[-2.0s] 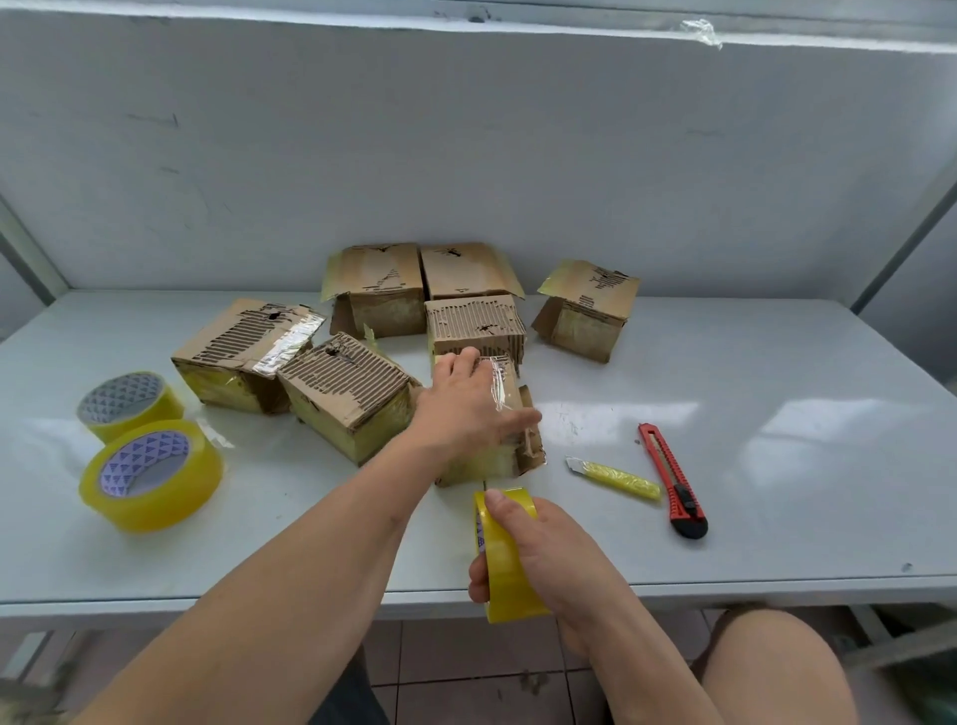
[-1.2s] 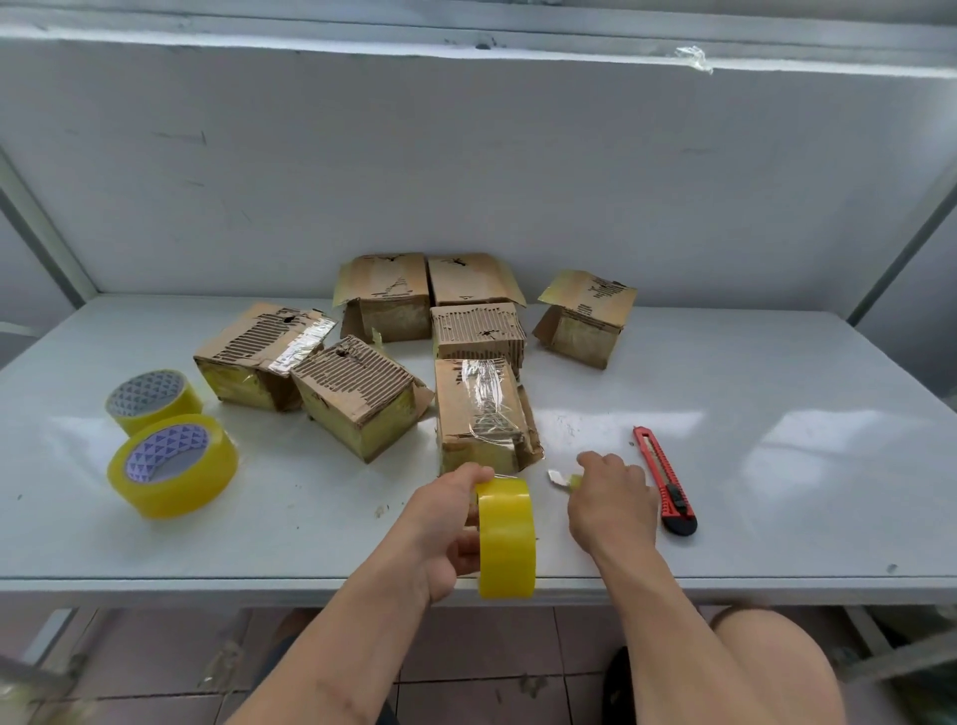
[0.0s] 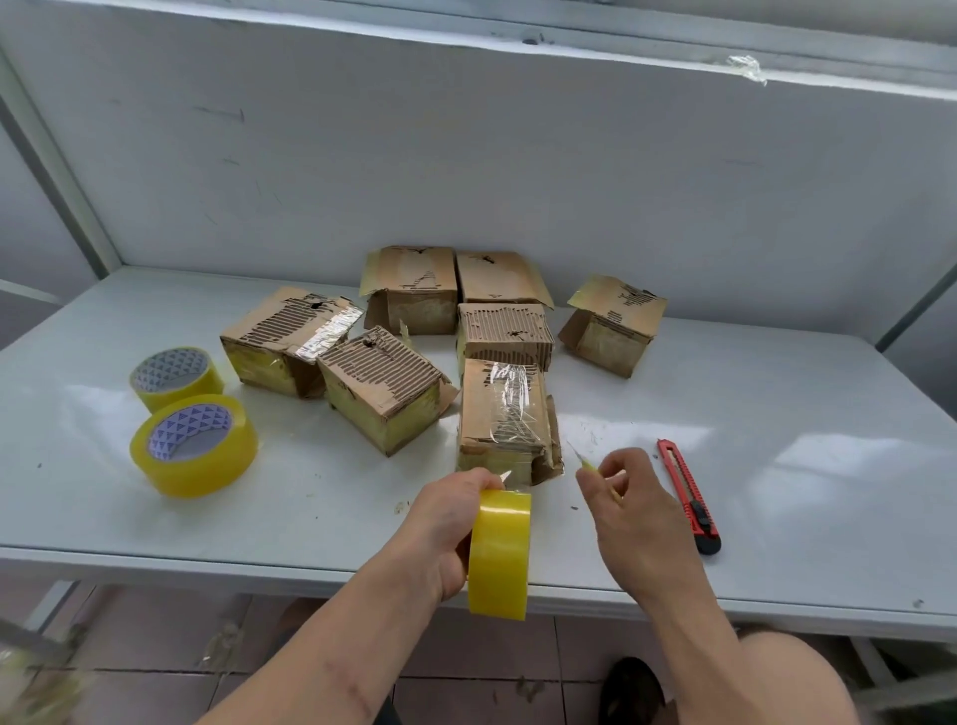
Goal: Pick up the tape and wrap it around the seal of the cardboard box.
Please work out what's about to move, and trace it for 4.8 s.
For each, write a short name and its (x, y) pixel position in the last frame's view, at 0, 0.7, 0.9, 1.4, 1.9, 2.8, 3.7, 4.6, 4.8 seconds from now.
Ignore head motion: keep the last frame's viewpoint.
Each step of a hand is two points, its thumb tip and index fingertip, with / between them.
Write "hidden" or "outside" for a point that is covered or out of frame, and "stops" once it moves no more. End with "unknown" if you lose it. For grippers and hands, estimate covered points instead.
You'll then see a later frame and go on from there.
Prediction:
yellow tape roll: (499, 553) (511, 551) (506, 544) (491, 564) (476, 545) (484, 541) (485, 536) (346, 478) (346, 478)
small yellow-handled blade: (594, 471) (552, 472) (591, 500) (619, 495) stops
left hand: (504, 481)/(503, 494) (501, 481)/(504, 480) (495, 473)/(496, 477) (499, 484)/(499, 490) (476, 459)/(484, 475) (485, 474)/(501, 448) (481, 464)/(480, 463) (482, 354)/(472, 344) (513, 364)/(498, 366)
right hand: (586, 463)/(596, 472) (527, 471)/(527, 467) (577, 499)/(574, 496) (502, 455)/(493, 427) (513, 425)/(510, 416) (502, 463)/(487, 469) (497, 459)/(488, 458) (512, 383)/(532, 402) (516, 386)/(535, 404)

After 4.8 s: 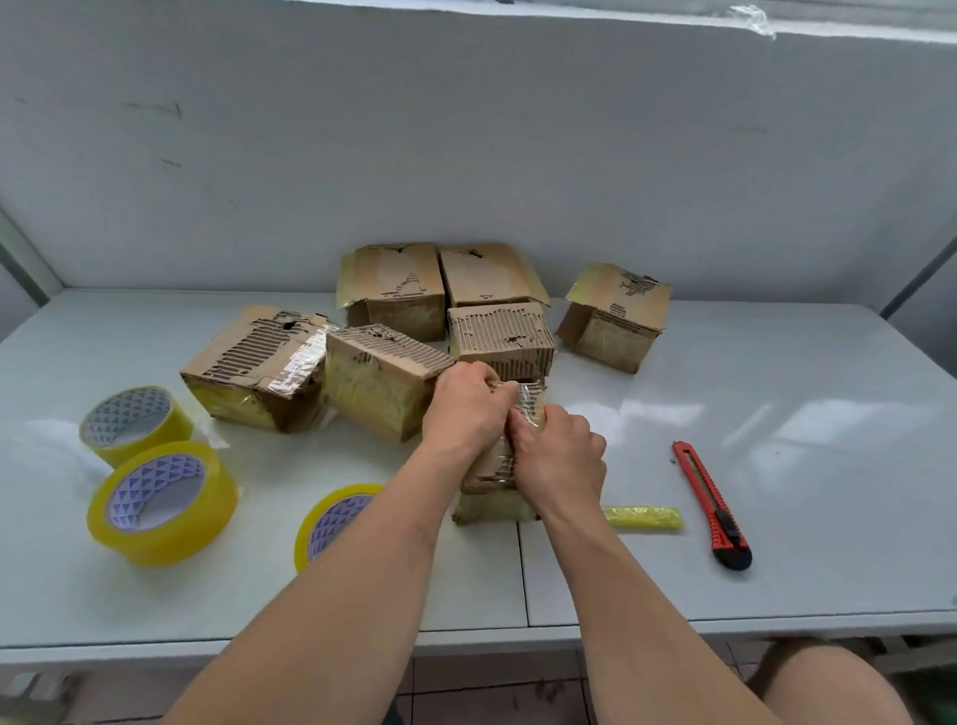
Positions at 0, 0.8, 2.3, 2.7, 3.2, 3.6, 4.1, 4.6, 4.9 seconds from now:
yellow tape roll: (338, 529) (338, 529) (338, 529) (338, 529) (338, 529) (383, 544) (402, 496) (487, 467) (523, 449)
small taped cardboard box: (499, 451) (508, 450) (500, 501) (501, 504) (500, 503) (487, 511) (496, 540) stops
left hand: (513, 377)/(495, 378) (501, 368)/(499, 392) (477, 421)/(488, 429) (498, 410)/(490, 434) (486, 405)/(468, 419) (415, 514)/(386, 520) (414, 467)/(410, 478) (492, 384)/(484, 384) (512, 340)/(513, 360)
right hand: (519, 404)/(539, 417) (572, 422)/(563, 439) (508, 461)/(500, 449) (488, 478)/(499, 451) (493, 484)/(514, 444) (475, 466)/(498, 419) (484, 440)/(457, 481) (509, 423)/(474, 440) (521, 404)/(496, 418)

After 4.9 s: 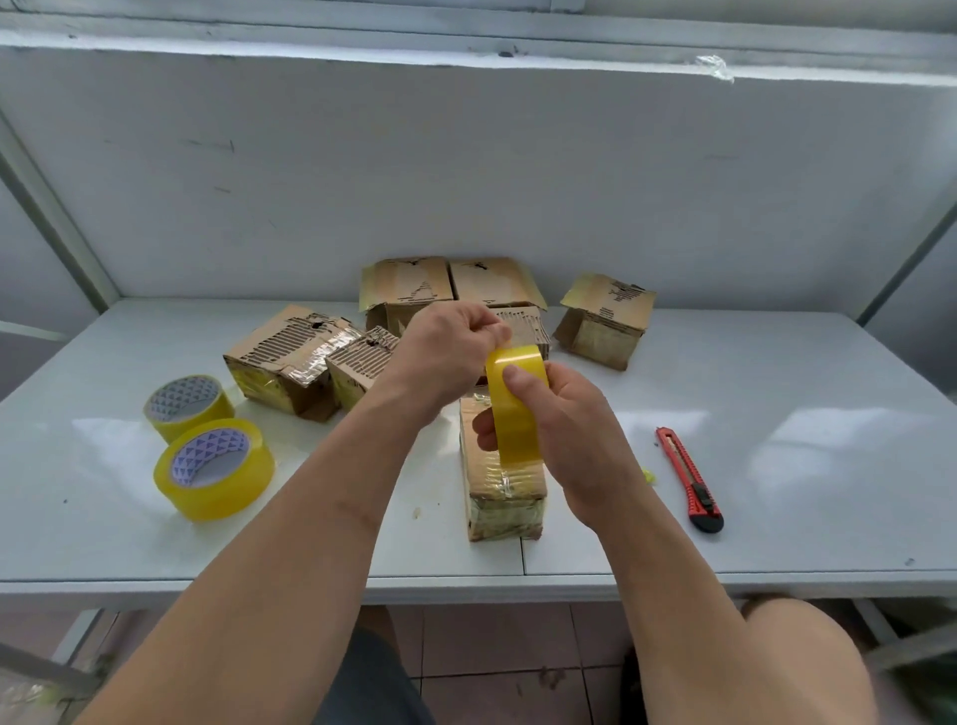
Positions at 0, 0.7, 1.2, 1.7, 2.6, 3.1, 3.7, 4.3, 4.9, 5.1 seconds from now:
yellow tape roll: (516, 405) (512, 442) (509, 440) (513, 465) (527, 582) (524, 582) (523, 589) (525, 580) (528, 555) (530, 545)
small taped cardboard box: (501, 475) (496, 470) (497, 468) (492, 477) (502, 476) (505, 486) (497, 472) (501, 465) (502, 448) (500, 431)
left hand: (508, 322)/(509, 339) (484, 384)/(481, 393) (485, 382)/(486, 392) (515, 388)/(503, 402) (542, 394)/(504, 408) (549, 434)/(505, 426) (562, 493)/(510, 420) (554, 478)/(513, 439) (546, 423)/(508, 423) (544, 396)/(504, 410)
right hand: (513, 366)/(494, 380) (482, 391)/(484, 419) (481, 384)/(488, 417) (499, 414)/(501, 439) (513, 520)/(512, 546) (510, 540)/(513, 558) (505, 560)/(506, 566) (505, 549)/(508, 556) (513, 504)/(519, 538) (510, 488)/(520, 525)

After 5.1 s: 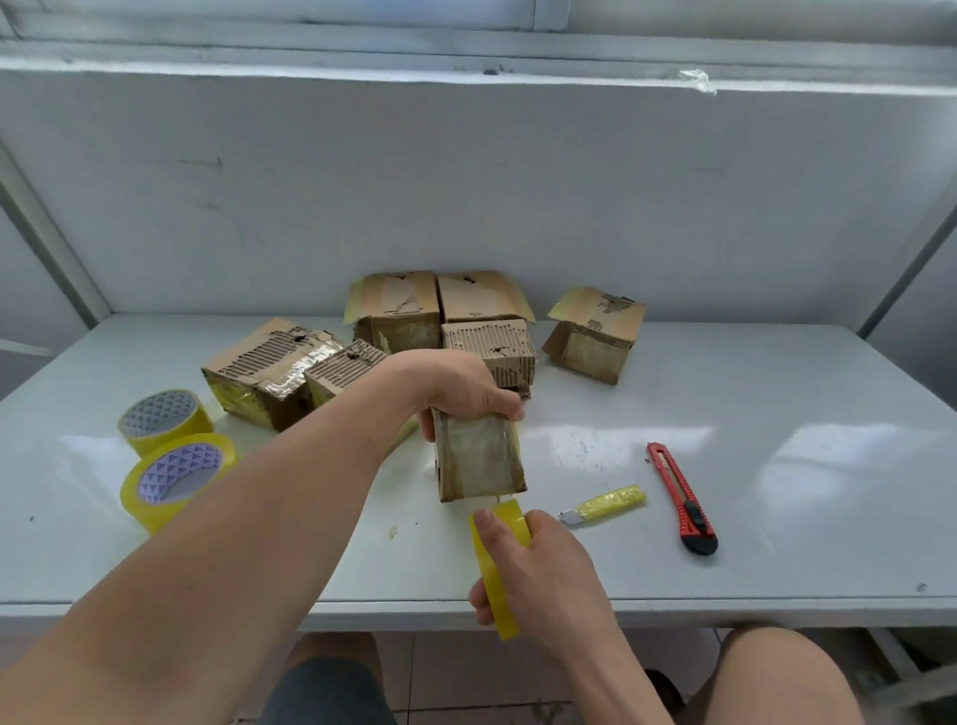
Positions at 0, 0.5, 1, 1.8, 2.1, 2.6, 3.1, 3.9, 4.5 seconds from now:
yellow tape roll: (502, 567) (498, 555) (491, 542) (483, 541) (491, 549) (510, 574) (514, 580) (515, 586) (517, 594)
small taped cardboard box: (478, 445) (480, 463) (479, 469) (481, 457) (481, 453) (483, 456) (493, 478) (487, 476) (493, 487)
left hand: (523, 408)/(483, 423) (514, 394)/(476, 414) (539, 405)/(489, 419) (547, 445)/(486, 404) (530, 427)/(488, 399) (525, 388)/(475, 400) (527, 387)/(478, 398) (556, 483)/(491, 410) (549, 462)/(503, 453)
right hand: (483, 505)/(494, 545) (475, 514)/(481, 530) (472, 497)/(478, 524) (456, 544)/(462, 524) (467, 525)/(473, 534) (490, 522)/(495, 550) (489, 520)/(496, 553) (489, 562)/(493, 565) (490, 536)/(498, 564)

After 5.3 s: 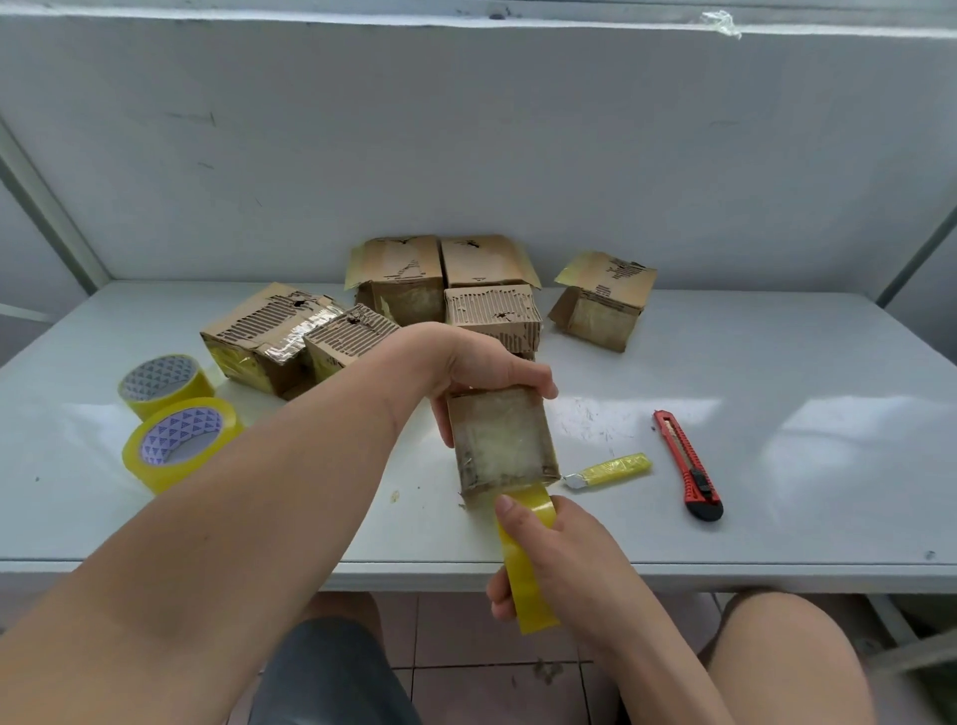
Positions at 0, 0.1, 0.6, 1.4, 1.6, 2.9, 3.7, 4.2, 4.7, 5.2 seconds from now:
yellow tape roll: (528, 558) (520, 521) (519, 532) (514, 536) (514, 523) (519, 515) (521, 514) (527, 509) (507, 524) (508, 525)
small taped cardboard box: (501, 437) (498, 430) (504, 431) (489, 420) (489, 413) (503, 426) (501, 416) (493, 399) stops
small yellow-handled blade: (610, 472) (610, 472) (610, 472) (610, 472) (610, 472) (610, 472) (610, 472) (608, 472) (590, 475) (591, 451)
left hand: (557, 394)/(515, 413) (549, 357)/(500, 397) (546, 394)/(506, 385) (538, 364)/(491, 369) (533, 358)/(489, 370) (536, 369)/(518, 341) (540, 355)/(522, 331) (496, 428)/(486, 456) (507, 459)/(509, 468) (504, 456)/(504, 467)
right hand: (496, 496)/(507, 523) (498, 495)/(501, 503) (496, 501)/(496, 511) (495, 486)/(496, 511) (493, 473)/(498, 502) (502, 452)/(499, 486) (504, 446)/(505, 481) (598, 489)/(580, 460) (602, 476)/(598, 473) (608, 457)/(599, 459)

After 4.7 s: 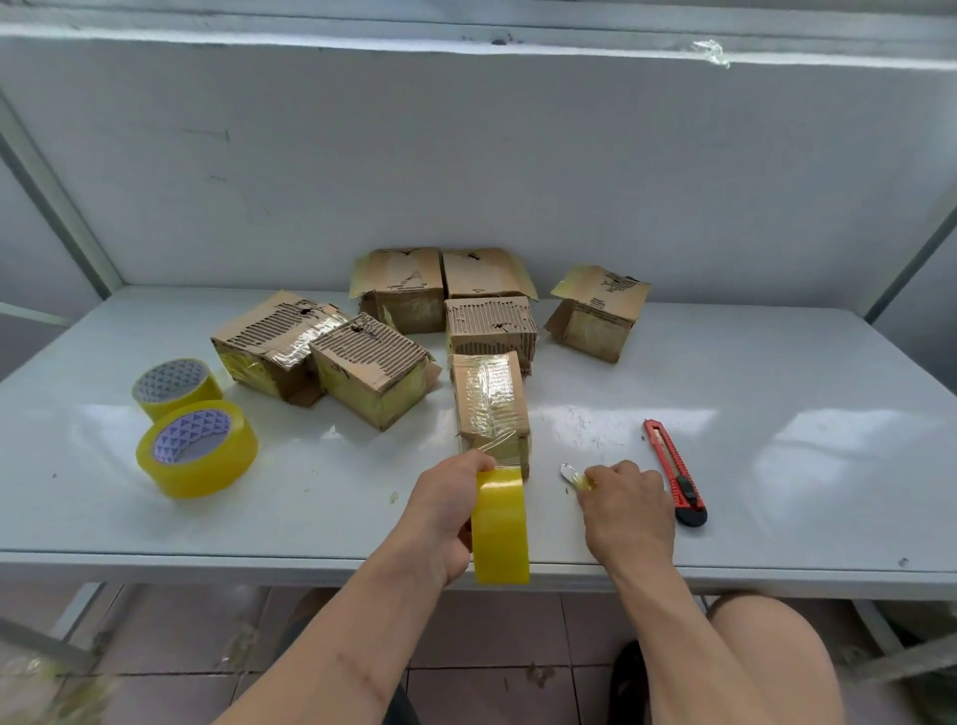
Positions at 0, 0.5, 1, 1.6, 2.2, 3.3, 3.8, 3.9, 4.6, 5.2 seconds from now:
yellow tape roll: (499, 525) (503, 528) (516, 533) (518, 529) (493, 547) (458, 508) (466, 503) (466, 503) (465, 501) (318, 476)
small yellow-handled blade: (580, 480) (580, 457) (528, 426) (564, 437) (578, 470) stops
left hand: (501, 463)/(503, 472) (498, 461)/(498, 471) (504, 459)/(507, 462) (500, 455)/(505, 456) (491, 467)/(496, 476) (443, 446)/(454, 434) (448, 453)/(455, 430) (448, 452)/(456, 437) (452, 448)/(452, 435) (399, 466)/(383, 471)
right hand: (592, 482)/(589, 478) (598, 464)/(590, 466) (516, 423)/(513, 424) (581, 446)/(574, 447) (476, 447)/(470, 421) (460, 444)/(456, 452) (473, 444)/(467, 462) (471, 445)/(468, 462) (460, 447)/(455, 448) (520, 379)/(509, 369)

